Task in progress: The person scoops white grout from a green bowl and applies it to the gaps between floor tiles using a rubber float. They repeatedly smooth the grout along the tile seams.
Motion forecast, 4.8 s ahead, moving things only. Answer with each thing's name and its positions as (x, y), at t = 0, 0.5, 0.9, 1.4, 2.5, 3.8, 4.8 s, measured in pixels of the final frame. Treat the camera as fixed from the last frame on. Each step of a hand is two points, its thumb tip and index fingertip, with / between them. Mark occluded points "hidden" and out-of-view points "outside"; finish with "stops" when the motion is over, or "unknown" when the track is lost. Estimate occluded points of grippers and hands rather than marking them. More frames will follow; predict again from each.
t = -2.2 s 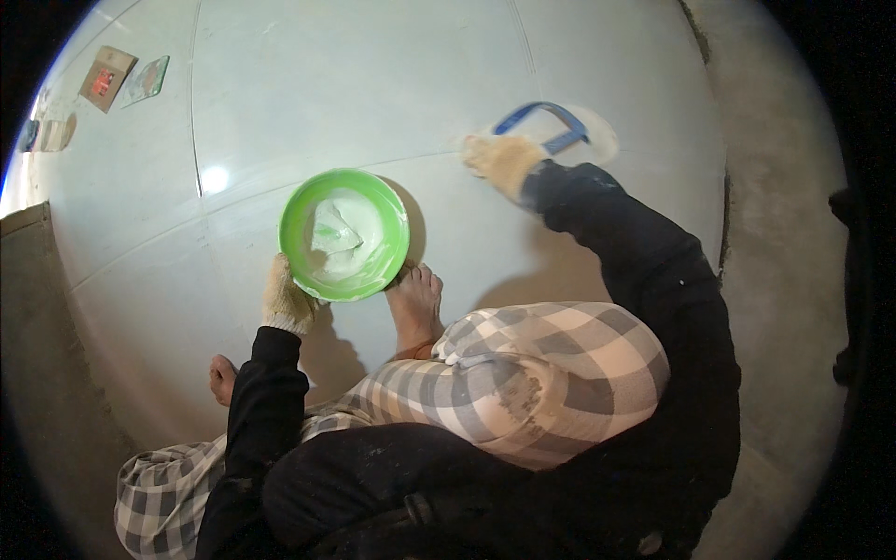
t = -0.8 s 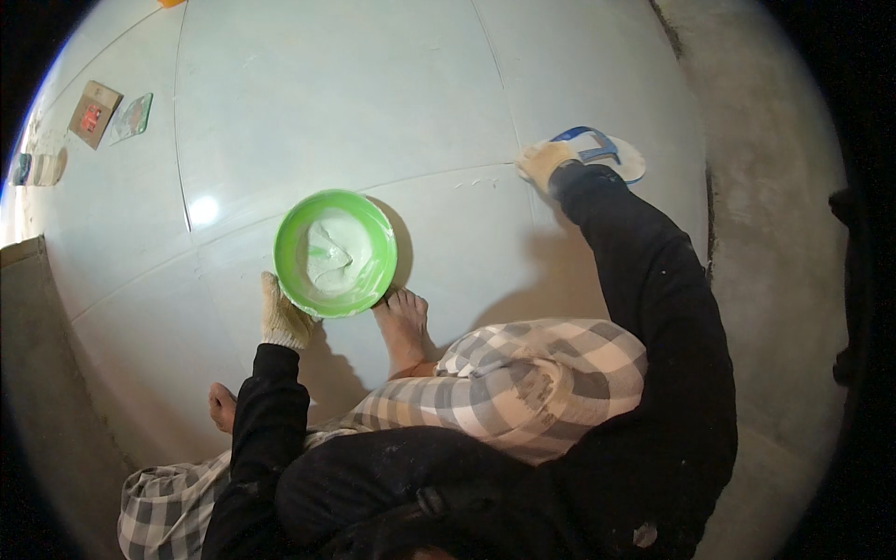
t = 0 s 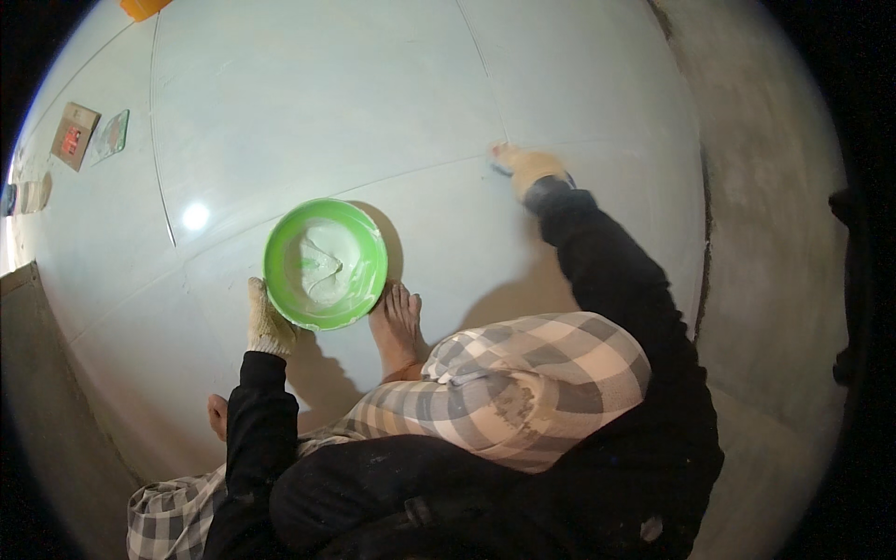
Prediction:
green plastic bowl of grout: (325, 263) (325, 263) (325, 263) (325, 263) (325, 263) (241, 241) (39, 303)
blue and white rubber flip-flop: (535, 171) (507, 129) (582, 141) (568, 177) (523, 221) (352, 188) (455, 214)
left hand: (250, 278)/(284, 269) (267, 285)/(281, 273) (237, 282)/(272, 271) (237, 281)/(277, 273) (268, 314)/(284, 298) (270, 268)/(238, 231) (59, 358)/(58, 303)
right hand: (506, 157)/(503, 148) (446, 167)/(438, 158) (530, 154)/(511, 141) (533, 180)/(529, 172) (503, 172)/(505, 161) (362, 207)/(312, 196) (451, 224)/(461, 205)

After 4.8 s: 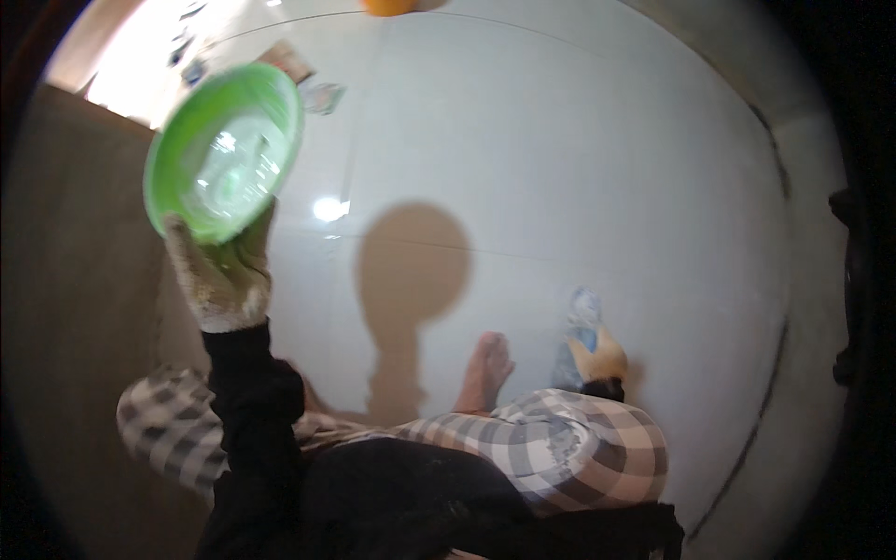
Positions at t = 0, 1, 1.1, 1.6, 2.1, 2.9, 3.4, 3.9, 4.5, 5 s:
green plastic bowl of grout: (224, 151) (47, 191) (55, 195) (122, 469) (114, 378) (292, 102) (368, 223) (380, 245) (382, 243) (433, 216)
blue and white rubber flip-flop: (580, 333) (514, 308) (509, 315) (588, 331) (720, 357) (564, 162) (531, 222) (524, 296) (518, 272) (519, 289)
right hand: (573, 341)/(587, 328) (535, 364)/(550, 358) (534, 364)/(548, 358) (581, 485)/(595, 485) (725, 330)/(735, 297) (553, 126)/(564, 127) (511, 207)/(489, 146) (531, 272)/(511, 239) (476, 267)/(457, 199) (443, 255)/(443, 237)

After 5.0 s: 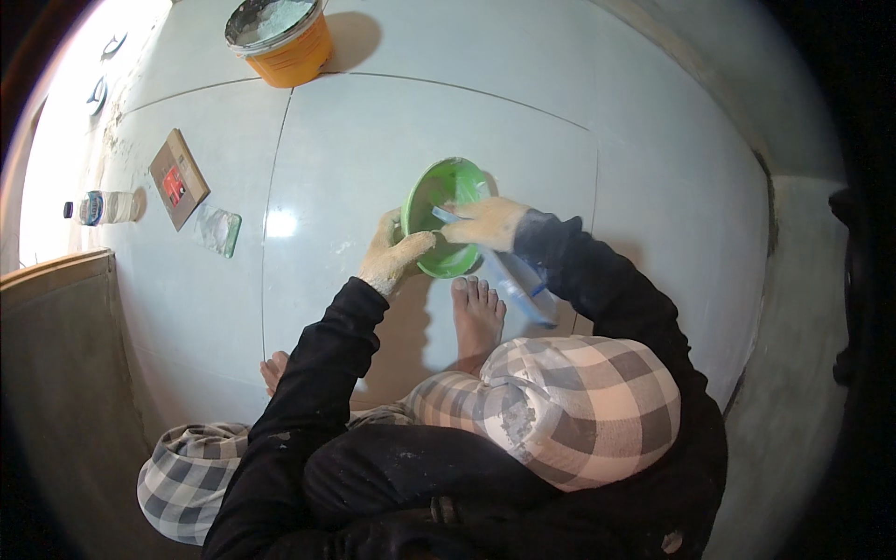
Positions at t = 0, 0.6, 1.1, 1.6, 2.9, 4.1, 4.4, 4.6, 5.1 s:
green plastic bowl of grout: (448, 217) (448, 192) (453, 207) (461, 203) (470, 180) (409, 161) stops
blue and white rubber flip-flop: (497, 269) (580, 263) (536, 211) (543, 188) (552, 253) (634, 201) (627, 212) (637, 242) (624, 216)
left hand: (429, 236)/(417, 211) (404, 197)/(424, 192) (413, 202)/(426, 202) (435, 222)/(426, 199) (456, 215)/(440, 182) (336, 162)/(379, 173) (330, 163)/(377, 171) stops
right hand: (446, 233)/(448, 215) (477, 269)/(483, 244) (506, 228)/(494, 210) (513, 201)/(497, 187) (532, 199)/(502, 204) (614, 178)/(606, 153) (605, 194)/(591, 171) (604, 196)/(606, 204) (599, 186)/(591, 166)

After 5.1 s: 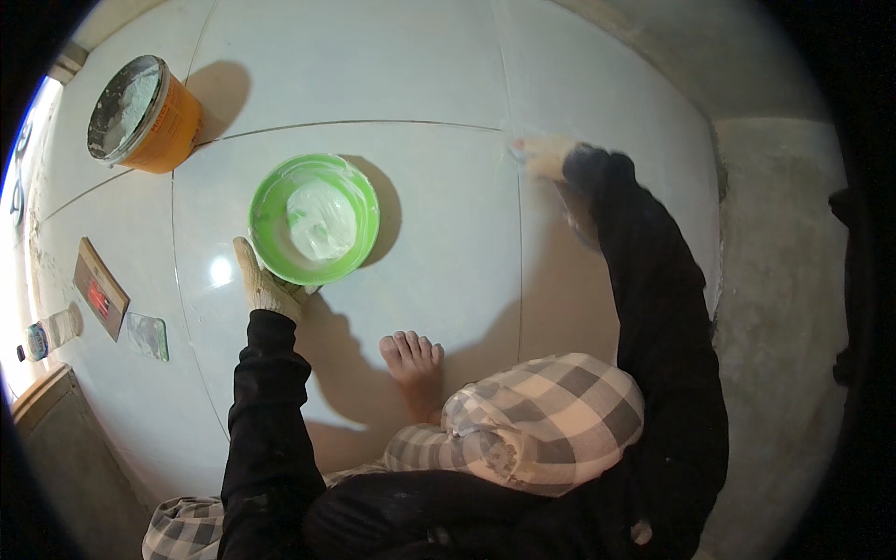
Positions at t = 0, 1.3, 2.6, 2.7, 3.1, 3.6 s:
green plastic bowl of grout: (314, 220) (314, 220) (386, 213) (390, 208) (346, 202) (332, 216)
blue and white rubber flip-flop: (563, 196) (557, 206) (451, 270) (474, 250) (544, 238) (514, 231)
left hand: (233, 241)/(277, 230) (233, 233)/(287, 231) (360, 230)/(350, 213) (361, 227)/(351, 208) (305, 228)/(312, 221) (270, 277)/(239, 261)
right hand: (529, 173)/(513, 151) (514, 180)/(515, 174) (399, 242)/(403, 229) (415, 221)/(419, 237) (537, 170)/(512, 183) (503, 195)/(513, 178)

